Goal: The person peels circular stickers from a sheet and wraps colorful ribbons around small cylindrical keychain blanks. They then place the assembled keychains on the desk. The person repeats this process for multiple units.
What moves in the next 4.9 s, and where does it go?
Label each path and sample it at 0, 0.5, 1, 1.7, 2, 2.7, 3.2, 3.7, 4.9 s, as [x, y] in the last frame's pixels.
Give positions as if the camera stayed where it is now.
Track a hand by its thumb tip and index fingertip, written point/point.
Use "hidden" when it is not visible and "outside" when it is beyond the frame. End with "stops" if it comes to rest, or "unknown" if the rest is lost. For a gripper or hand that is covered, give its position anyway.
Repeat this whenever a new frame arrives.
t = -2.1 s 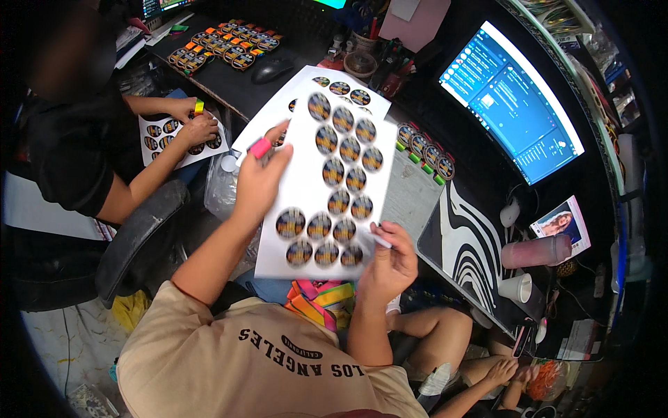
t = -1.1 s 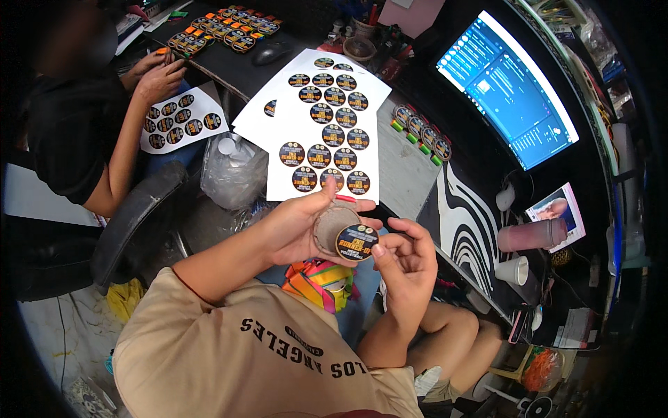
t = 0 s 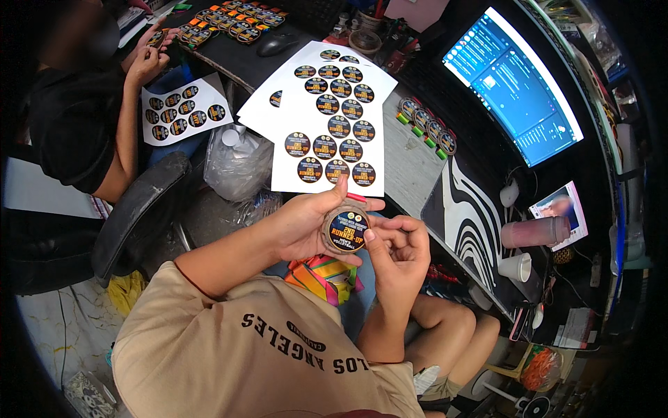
round runner-up sticker: [349, 230] [347, 229] [344, 227] [343, 227] [343, 228] [345, 227] [341, 227] [341, 227] [333, 225]
left hand: [340, 171]/[380, 207] [340, 172]/[378, 208] [335, 170]/[374, 200] [333, 171]/[372, 200] [334, 171]/[372, 200] [331, 169]/[372, 201] [333, 169]/[371, 199] [331, 171]/[370, 202] [326, 168]/[370, 193]
right hand: [368, 234]/[388, 222] [364, 234]/[383, 224] [361, 235]/[379, 229] [362, 232]/[380, 225] [360, 231]/[378, 226] [364, 231]/[383, 227] [360, 231]/[379, 226] [356, 231]/[372, 229] [313, 244]/[332, 209]

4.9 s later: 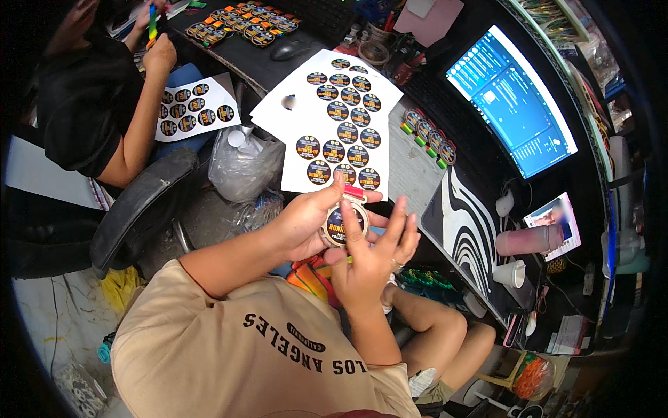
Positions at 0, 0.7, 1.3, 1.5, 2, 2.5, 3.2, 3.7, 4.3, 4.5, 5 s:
medal with rainbow ribbon: [343, 223] [347, 226] [344, 224] [343, 222] [343, 224] [344, 224] [346, 219] [349, 274] [403, 268] [426, 251] [469, 236]
left hand: [338, 169]/[378, 195] [338, 176]/[376, 200] [336, 176]/[370, 199] [334, 176]/[370, 199] [328, 169]/[372, 191] [329, 167]/[375, 192] [325, 161]/[372, 183] [361, 270]/[361, 280] [374, 284]/[373, 295] [425, 249]/[432, 255] [477, 238]/[469, 259]
right hand: [323, 242]/[343, 208] [362, 218]/[384, 191] [351, 210]/[365, 192] [351, 212]/[365, 191] [390, 226]/[381, 200] [335, 240]/[346, 213] [323, 257]/[335, 230] [406, 241]/[356, 215] [530, 206]/[518, 213] [528, 192]/[506, 199] [516, 230]/[540, 180]

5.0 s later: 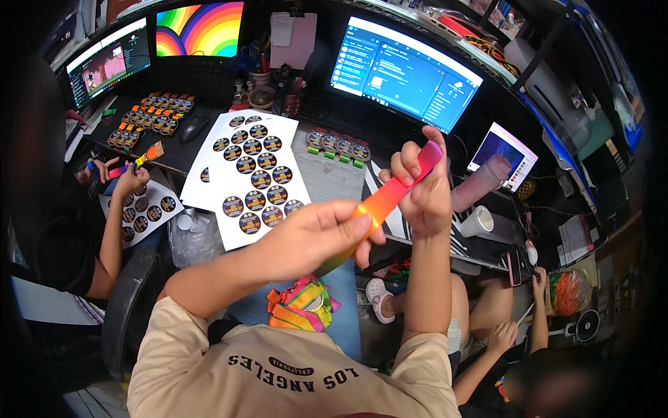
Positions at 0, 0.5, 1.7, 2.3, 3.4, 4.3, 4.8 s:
medal with rainbow ribbon: [367, 217] [333, 232] [340, 240] [336, 235] [341, 227] [340, 235] [330, 241]
left hand: [367, 216]/[381, 236] [370, 178]/[386, 203] [363, 217]/[376, 184] [353, 188]/[344, 170] [357, 185]/[357, 176] [357, 211]/[368, 175] [351, 175]/[359, 151]
right hand: [413, 189]/[424, 130] [354, 212]/[369, 198] [323, 261]/[325, 248] [339, 240]/[345, 234] [347, 235]/[349, 226] [346, 233]/[352, 227] [335, 242]/[340, 235]

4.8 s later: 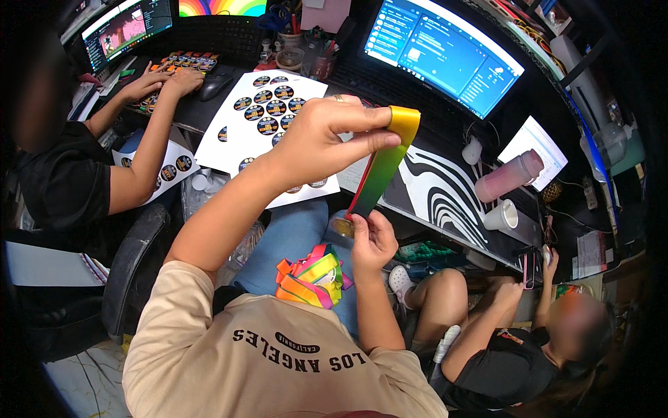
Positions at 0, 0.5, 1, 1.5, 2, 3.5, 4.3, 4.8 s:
round runner-up sticker: hidden hidden hidden [372, 265] [364, 229] [415, 146] [405, 133] [405, 133]
medal with rainbow ribbon: [352, 215] [353, 216] [385, 223] [372, 259] [364, 224] [415, 146] [406, 132] [405, 131]
left hand: [383, 146]/[395, 120] [377, 159]/[392, 123] [341, 236]/[382, 230] [359, 238]/[391, 216] [367, 203]/[382, 177] [395, 189]/[398, 162] [411, 172]/[408, 149] [412, 171]/[408, 149]
right hand: [355, 216]/[362, 210] [353, 220]/[362, 214] [398, 208]/[406, 204] [404, 247]/[410, 257] [382, 226]/[395, 196] [418, 145]/[425, 141] [409, 134]/[414, 132] [408, 133]/[412, 132]

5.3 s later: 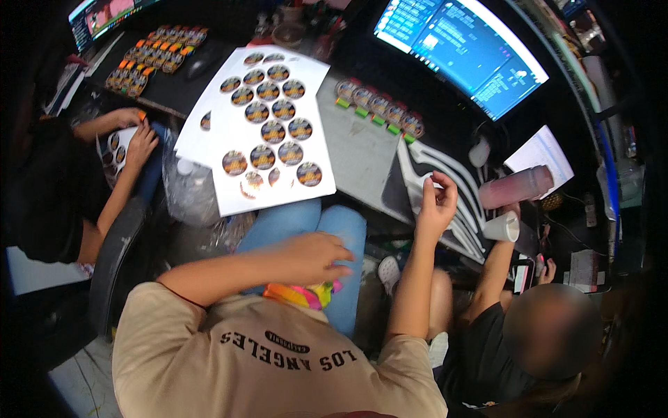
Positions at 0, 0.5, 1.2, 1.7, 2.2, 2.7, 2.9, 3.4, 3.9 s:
white sheet of round stickers: [269, 132] [269, 132] [269, 132] [269, 132] [269, 132] [266, 133] [265, 135] [273, 144] [279, 151]
medal with rainbow ribbon: hidden hidden [319, 273] [321, 267] [290, 276] [176, 176] [198, 171] [205, 190] hidden
left hand: [338, 274]/[348, 256] [275, 279]/[274, 263] [304, 277]/[300, 265] [295, 310]/[299, 313] [288, 327]/[268, 223] [200, 156]/[194, 139] [207, 146]/[213, 138] [250, 139]/[277, 135] [255, 137]/[286, 133]
right hand: [427, 180]/[434, 174] [329, 248]/[330, 243] [320, 277]/[333, 276] [340, 267]/[339, 249] [324, 278]/[323, 247] [294, 127]/[299, 112] [304, 121]/[305, 110] [302, 139]/[304, 127] [300, 144]/[303, 136]

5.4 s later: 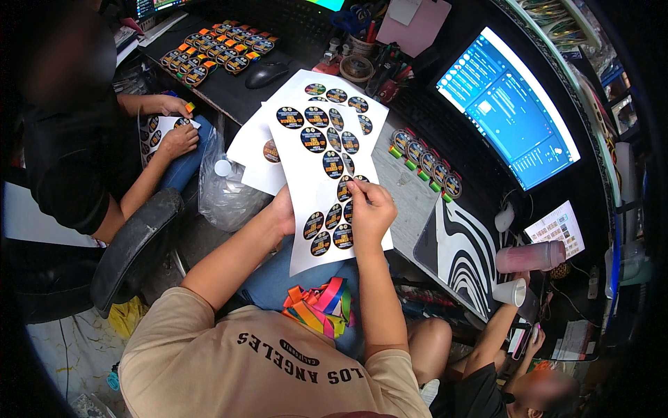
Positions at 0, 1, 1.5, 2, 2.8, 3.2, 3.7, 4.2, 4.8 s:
white sheet of round stickers: [328, 182] [332, 181] [360, 191] [348, 242] [339, 273] [341, 273] [342, 273] [326, 258] [326, 289]
left hand: [311, 168]/[341, 173] [315, 169]/[343, 172] [341, 250]/[367, 230] [328, 259]/[365, 233] [328, 264]/[365, 238] [331, 265]/[367, 240] [334, 265]/[369, 241] [337, 265]/[372, 241] [339, 266]/[374, 243]
right hand: [352, 186]/[356, 185] [355, 184]/[360, 177] [382, 214]/[392, 192] [380, 251]/[395, 237] [379, 286]/[396, 288] [384, 286]/[395, 291] [384, 282]/[398, 286] [390, 266]/[406, 254] [378, 291]/[397, 280]

